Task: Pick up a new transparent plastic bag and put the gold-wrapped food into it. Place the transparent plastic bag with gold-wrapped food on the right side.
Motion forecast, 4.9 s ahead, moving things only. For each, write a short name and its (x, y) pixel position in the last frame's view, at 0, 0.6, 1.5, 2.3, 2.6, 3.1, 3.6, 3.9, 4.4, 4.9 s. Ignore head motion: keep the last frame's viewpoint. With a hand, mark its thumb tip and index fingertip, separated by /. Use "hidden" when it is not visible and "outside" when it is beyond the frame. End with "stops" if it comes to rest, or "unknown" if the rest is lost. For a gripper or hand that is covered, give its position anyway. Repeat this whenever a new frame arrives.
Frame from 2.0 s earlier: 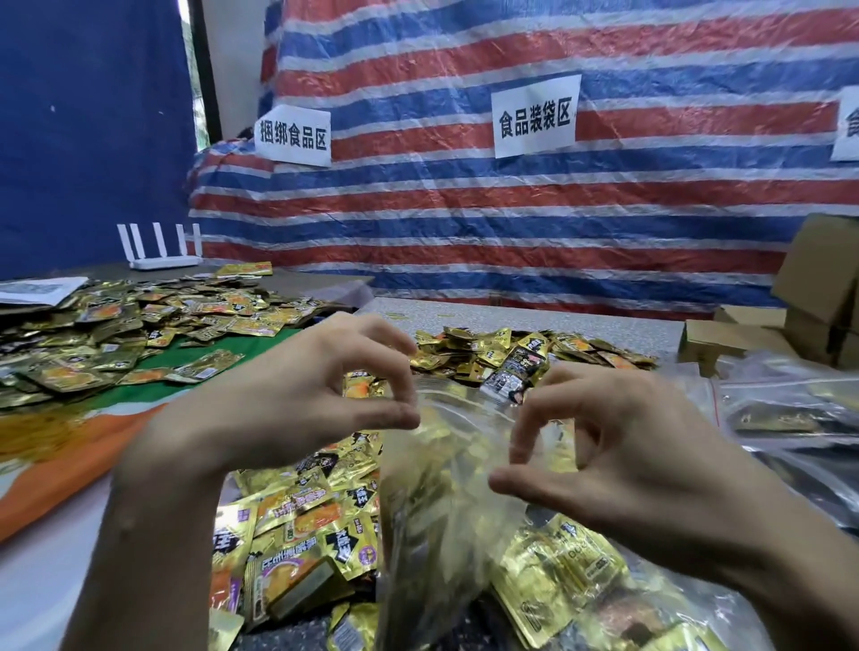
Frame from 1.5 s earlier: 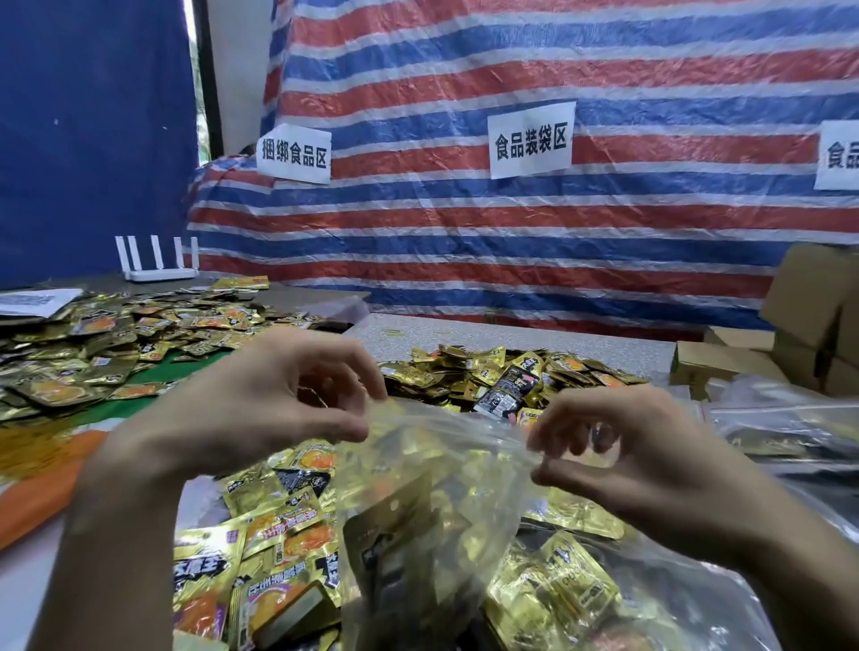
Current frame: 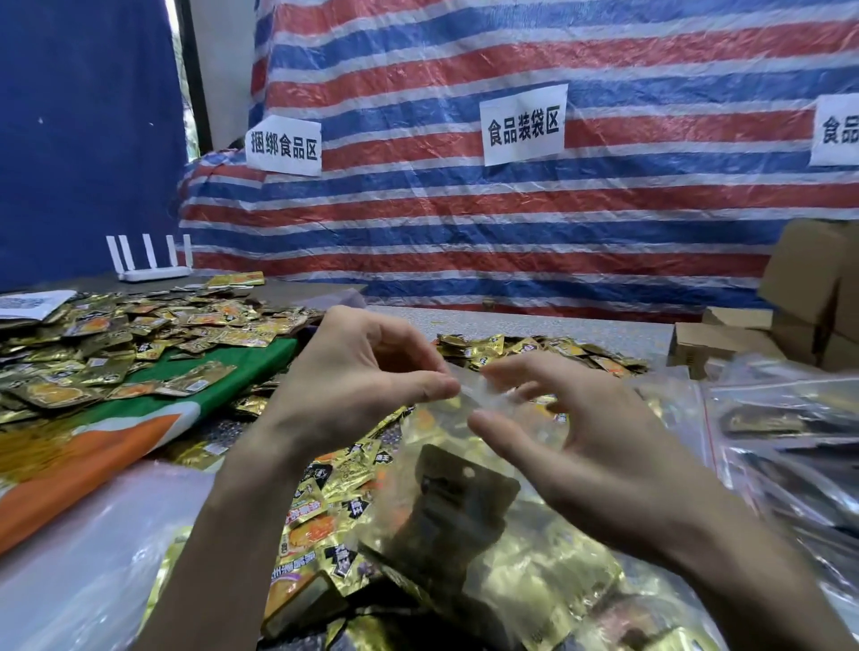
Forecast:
clear zip bag with gold snack packets: (450, 497) (455, 536) (447, 511) (461, 497) (466, 489) (452, 491) (440, 492) stops
left hand: (459, 393)/(450, 381) (479, 417)/(469, 439) (426, 368)/(407, 398) (420, 356)/(407, 390) (429, 348)/(424, 376) unknown
right hand: (474, 415)/(472, 370) (467, 429)/(472, 441) (508, 436)/(520, 451) (558, 456)/(584, 488) (556, 455)/(618, 500) (606, 355)/(645, 410) (535, 385)/(549, 415) (500, 442)/(513, 453) (495, 448)/(505, 465) (545, 362)/(518, 404)

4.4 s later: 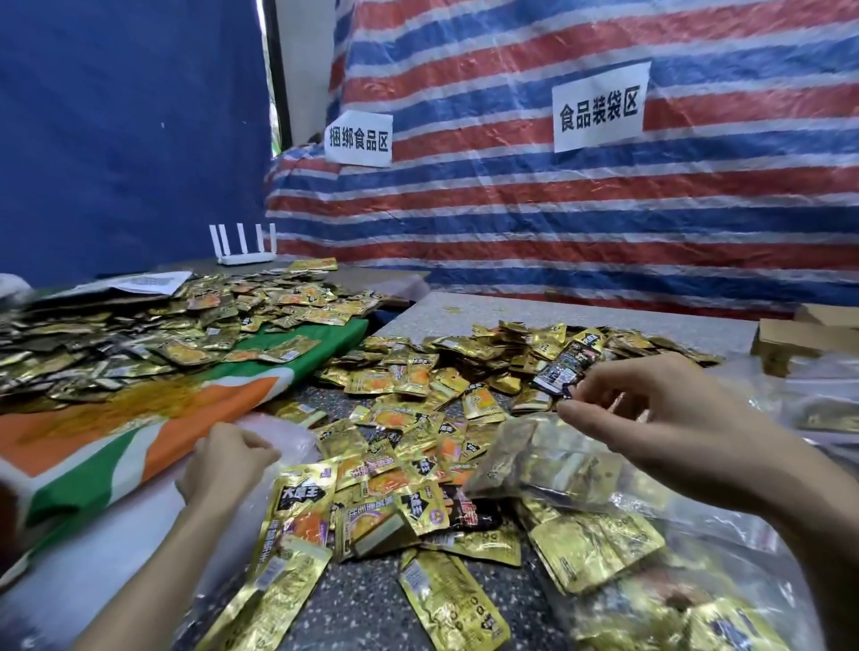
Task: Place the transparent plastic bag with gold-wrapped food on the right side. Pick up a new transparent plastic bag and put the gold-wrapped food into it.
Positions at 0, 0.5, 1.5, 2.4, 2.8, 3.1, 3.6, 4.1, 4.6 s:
clear zip bag: hidden (489, 312) (547, 449) (541, 433) (558, 435) (581, 439) (572, 438) (528, 461) (520, 479)
bundle of gold snack packets: hidden (445, 359) (445, 359) (445, 359) (445, 359) (445, 359) (453, 352) (469, 269) (501, 360)
left hand: (280, 446)/(276, 452) (503, 342)/(505, 335) (553, 358)/(550, 381) (509, 366)/(509, 391) (408, 374)/(402, 390) (413, 411)/(410, 375) (424, 389)/(420, 366) (425, 257)/(430, 266) (512, 309)/(495, 322)
right hand: (556, 408)/(564, 426) (604, 337)/(578, 376) (579, 375)/(581, 412) (545, 439)/(543, 417) (592, 416)/(596, 413) (639, 438)/(602, 433) (630, 432)/(597, 430) (568, 446)/(567, 450) (561, 468)/(545, 471)

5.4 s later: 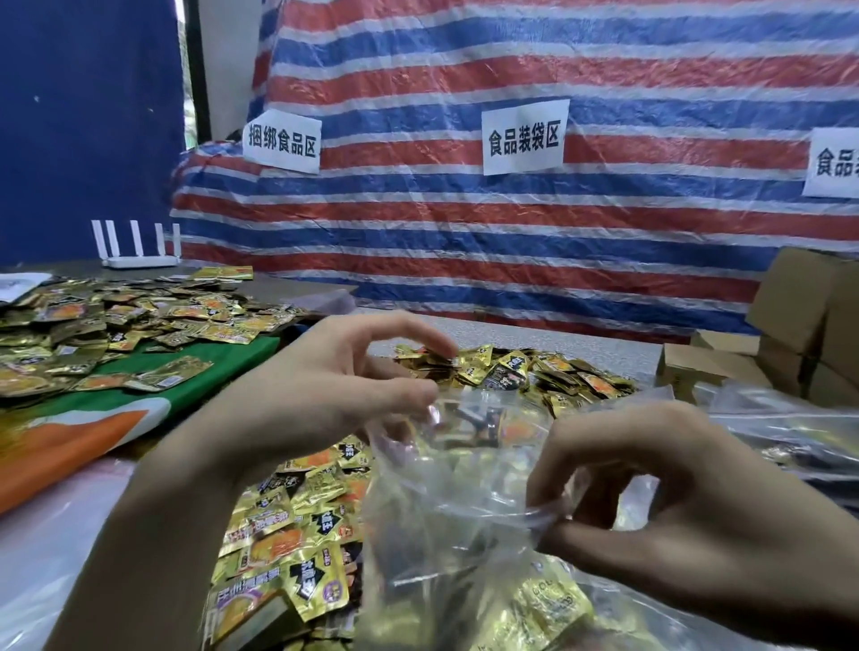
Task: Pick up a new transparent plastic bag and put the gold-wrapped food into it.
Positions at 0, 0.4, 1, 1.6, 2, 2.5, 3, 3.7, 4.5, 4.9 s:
clear zip bag: (450, 530) (511, 522) (550, 517) (527, 543) (463, 607) (434, 611) (391, 589) (364, 549) (375, 561) (375, 582)
bundle of gold snack packets: (443, 577) hidden hidden hidden hidden (458, 650) outside (395, 639) (424, 646) outside
bundle of gold snack packets: (519, 427) (519, 427) (523, 396) (413, 308) (438, 374) (452, 553) outside (343, 591) (354, 613) (382, 636)
left hand: (436, 397)/(462, 366) (462, 407)/(464, 423) (511, 411)/(500, 400) (370, 272)/(359, 263) (431, 302)/(415, 277) (502, 471)/(424, 449) (380, 475)/(383, 456) (306, 425)/(315, 400) (367, 420)/(361, 418) (418, 436)/(415, 435)
right hand: (524, 536)/(535, 526) (551, 554)/(565, 527) (559, 538)/(574, 519) (555, 502)/(508, 488) (510, 521)/(510, 527) (478, 523)/(495, 507) (456, 524)/(501, 500) (500, 489)/(494, 475) (471, 480)/(471, 378) (422, 446)/(425, 449)

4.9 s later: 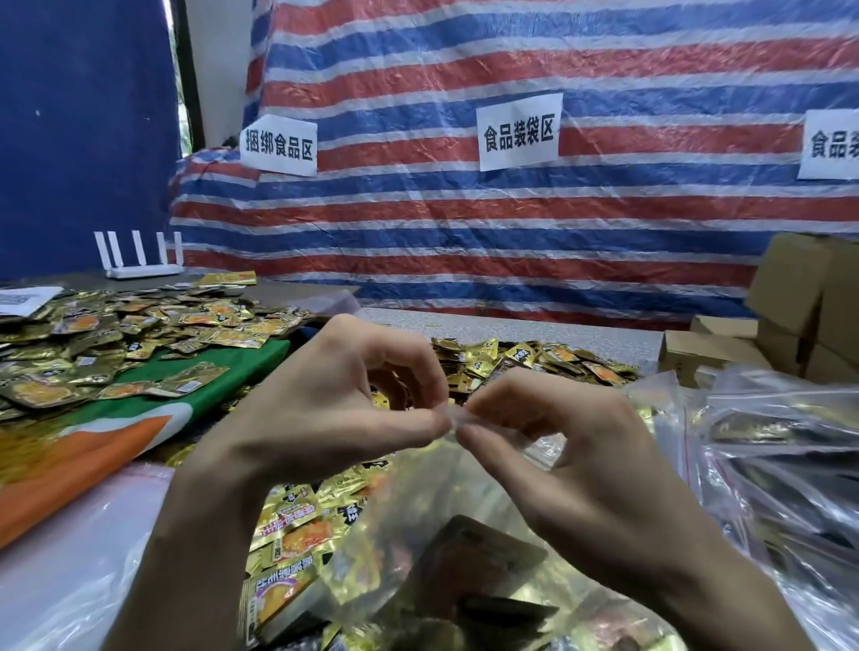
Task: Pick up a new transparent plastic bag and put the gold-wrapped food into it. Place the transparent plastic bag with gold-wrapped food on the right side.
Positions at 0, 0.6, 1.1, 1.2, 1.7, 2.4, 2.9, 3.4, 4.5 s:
clear zip bag: (443, 537) (451, 546) (430, 514) (432, 513) (429, 507) (519, 524) (503, 562) (488, 599) (488, 599)
bundle of gold snack packets: (503, 620) (510, 623) (461, 592) (462, 592) (448, 574) hidden hidden hidden hidden
bundle of gold snack packets: (463, 570) (464, 580) (441, 544) (439, 540) (426, 534) (514, 545) (500, 577) (486, 608) (486, 608)
left hand: (450, 422)/(447, 421) (459, 406)/(446, 431) (384, 369)/(380, 395) (377, 370)/(375, 393) (359, 365)/(364, 385) (515, 374)/(521, 396) unknown
right hand: (454, 431)/(457, 434) (461, 438)/(466, 449) (486, 453)/(493, 464) (494, 455)/(504, 466) (507, 462)/(523, 478) (550, 468)/(600, 466) (522, 438)/(573, 464) (475, 448)/(498, 461) (471, 473)/(476, 476)

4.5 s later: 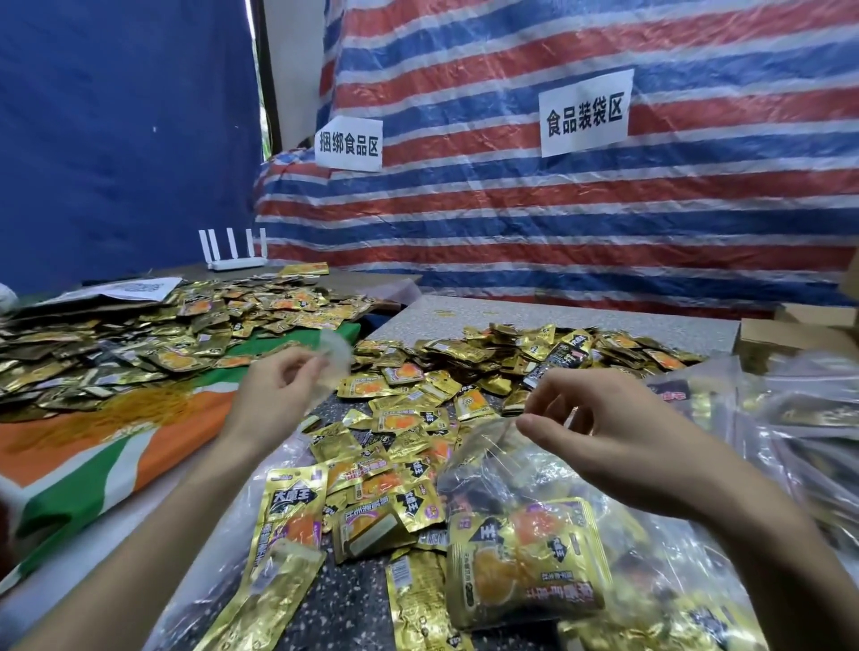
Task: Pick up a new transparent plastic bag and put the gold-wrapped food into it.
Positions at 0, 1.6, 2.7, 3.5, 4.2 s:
clear zip bag: (315, 383) (573, 422) hidden (592, 406) (512, 448)
bundle of black snack packets: (557, 362) hidden hidden (537, 357) (479, 306)
left hand: (320, 357)/(332, 362) (572, 368)/(564, 397) unknown
right hand: (518, 419)/(523, 427) (596, 376)/(593, 387) unknown

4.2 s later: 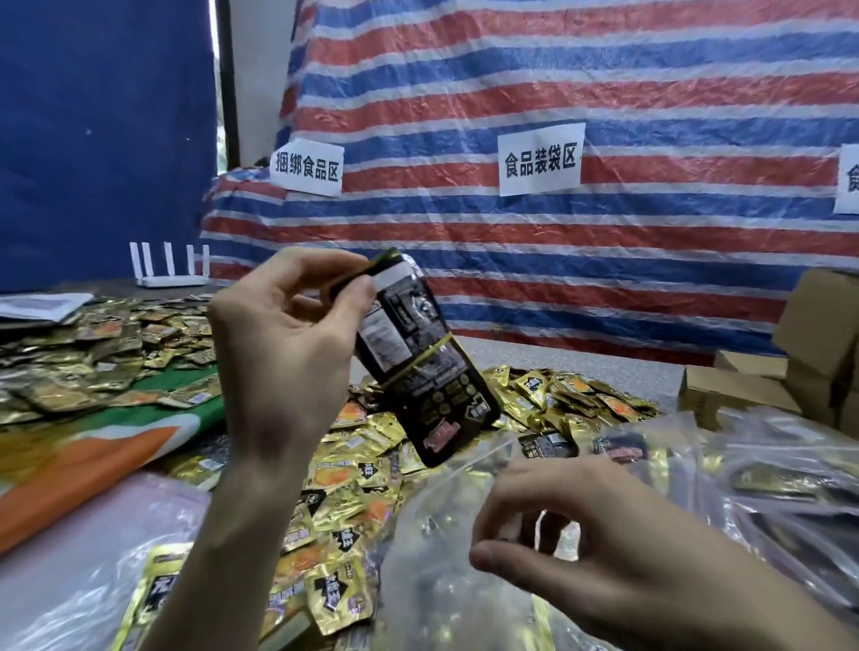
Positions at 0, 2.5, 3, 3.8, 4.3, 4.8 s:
clear zip bag: (450, 557) (472, 486) (397, 521) (406, 576) (398, 593) (399, 566)
bundle of black snack packets: (416, 360) (432, 560) (387, 592) (368, 607) (349, 630) outside
bundle of gold snack packets: hidden (375, 384) (385, 399) (422, 451) (440, 494) (383, 604)
left hand: (375, 273)/(372, 252) (332, 323)/(334, 323) unknown
right hand: (458, 545)/(469, 544) (527, 455)/(536, 478) (440, 504)/(449, 526) (444, 453)/(443, 464) (434, 456)/(432, 477) (443, 548)/(495, 536)

